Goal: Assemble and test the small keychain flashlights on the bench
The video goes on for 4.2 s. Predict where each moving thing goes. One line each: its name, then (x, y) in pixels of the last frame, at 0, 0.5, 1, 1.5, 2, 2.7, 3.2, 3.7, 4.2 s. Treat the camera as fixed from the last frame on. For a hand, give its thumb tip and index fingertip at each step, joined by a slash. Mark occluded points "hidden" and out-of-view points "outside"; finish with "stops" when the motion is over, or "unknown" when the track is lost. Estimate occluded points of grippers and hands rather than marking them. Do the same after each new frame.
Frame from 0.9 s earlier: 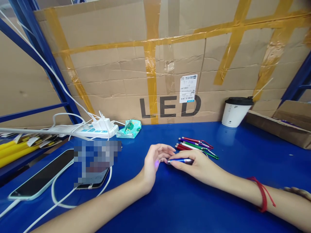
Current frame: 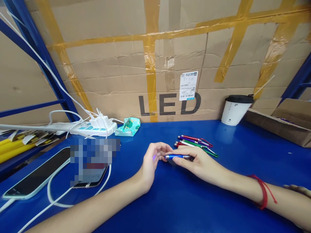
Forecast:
right hand: (171, 158)/(164, 154) (171, 160)/(163, 156) (171, 159)/(163, 156) (169, 161)/(163, 156) (170, 160)/(163, 156) (170, 158)/(165, 157) (170, 159)/(169, 165) (170, 161)/(164, 161) (170, 160)/(164, 158)

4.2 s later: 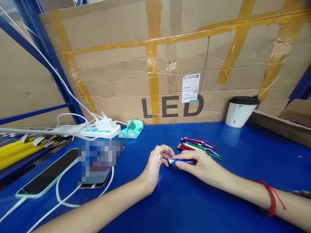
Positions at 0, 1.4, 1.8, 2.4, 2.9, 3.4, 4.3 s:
blue pen-shaped flashlight: (182, 162) (184, 161) (182, 159) (182, 163) (182, 161) (183, 162) (196, 140)
left hand: (166, 146)/(173, 154) (166, 147)/(173, 155) (167, 147)/(173, 155) (165, 146)/(171, 154) (163, 146)/(168, 153) (162, 145)/(166, 153) (161, 145)/(165, 152)
right hand: (174, 162)/(168, 161) (174, 159)/(174, 169) (175, 154)/(183, 171) (172, 166)/(170, 161) (173, 163)/(170, 159) (175, 162)/(172, 149) (189, 141)/(192, 131)

